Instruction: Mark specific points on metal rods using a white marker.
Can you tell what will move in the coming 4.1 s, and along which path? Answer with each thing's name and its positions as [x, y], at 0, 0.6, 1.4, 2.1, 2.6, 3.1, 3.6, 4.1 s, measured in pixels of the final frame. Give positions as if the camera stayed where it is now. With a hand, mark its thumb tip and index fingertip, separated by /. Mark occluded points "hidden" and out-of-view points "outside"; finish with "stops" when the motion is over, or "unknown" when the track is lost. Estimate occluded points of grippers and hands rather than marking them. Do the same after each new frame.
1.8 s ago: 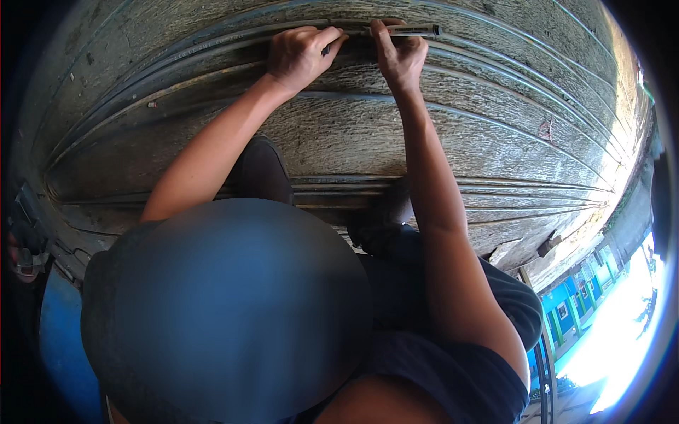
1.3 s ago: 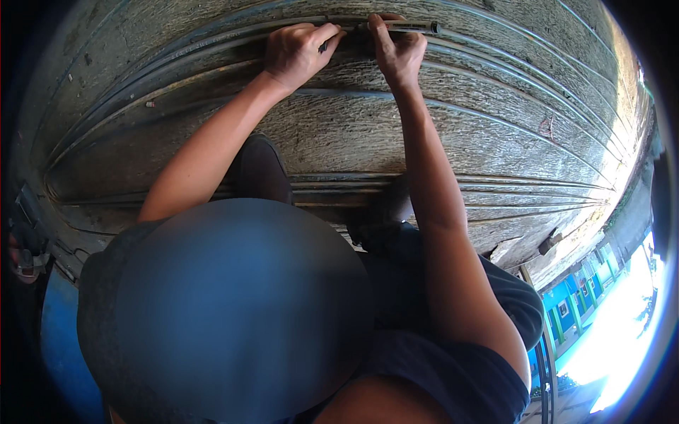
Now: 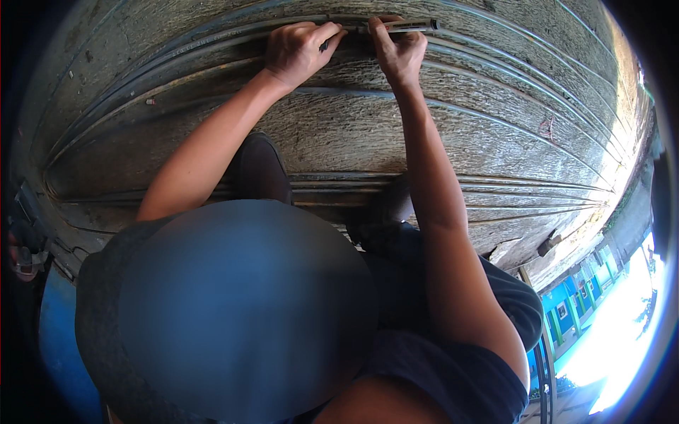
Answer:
white marker: [403, 26] [407, 28] [416, 28] [381, 56] [387, 54] [403, 59] [412, 50] [416, 59]
black marker cap: [325, 46] [324, 46] [323, 44] [313, 46] [315, 51] [322, 51] [330, 51] [338, 52]
long bent metal rod: [253, 35] [254, 35] [254, 35] [240, 57] [247, 52] [244, 61] stops
left hand: [343, 34]/[337, 32] [343, 35]/[338, 32] [341, 35]/[336, 31] [333, 35]/[330, 28] [332, 40]/[328, 37] [345, 54]/[339, 49] [355, 56]/[345, 41] [356, 58]/[343, 43]
right hand: [372, 18]/[373, 20] [374, 17]/[373, 20] [382, 18]/[384, 12] [372, 58]/[377, 36] [379, 57]/[385, 34] [393, 66]/[398, 37] [407, 55]/[407, 30] [396, 50]/[404, 32]

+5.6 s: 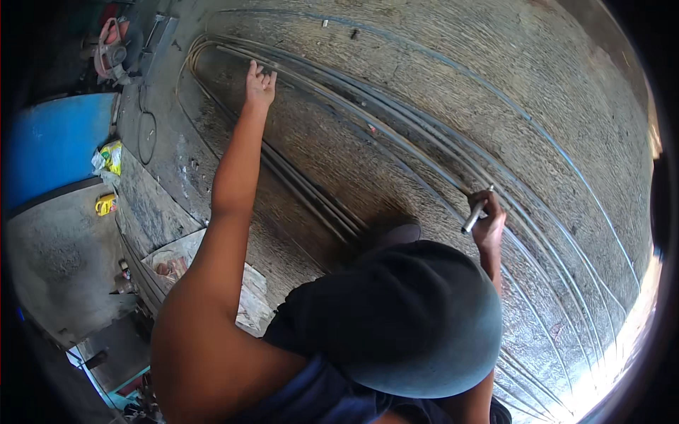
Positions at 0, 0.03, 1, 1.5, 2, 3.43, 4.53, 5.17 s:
white marker: [476, 211] [471, 207] [396, 140] [392, 133] [379, 122] [367, 107] [353, 99] [387, 120]
long bent metal rod: [382, 127] [380, 125] [344, 99] [343, 99] [335, 93] [341, 95] [324, 82] [348, 95]
left hand: [255, 61]/[268, 64] [251, 64]/[265, 66] [287, 64]/[294, 65] [289, 65]/[289, 68] [276, 58]/[276, 62] [309, 72]/[305, 75] [294, 65]/[293, 71] [293, 62]/[299, 68]
right hand: [478, 203]/[479, 198] [470, 199]/[472, 194] [392, 137]/[397, 126] [380, 127]/[393, 120] [384, 127]/[388, 113] [373, 105]/[370, 91] [355, 102]/[355, 90] [390, 123]/[392, 106]

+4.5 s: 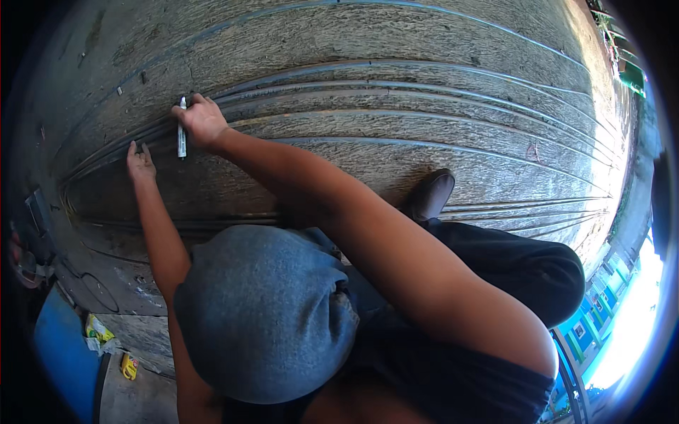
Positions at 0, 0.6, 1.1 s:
white marker: [182, 128] [210, 124] [271, 59]
long bent metal rod: [159, 132] [176, 129] [181, 105]
left hand: [132, 140]/[137, 143] [125, 143]/[133, 141] [94, 130]/[108, 123]
right hand: [186, 129]/[178, 120] [213, 125]/[204, 110] [254, 61]/[256, 46]

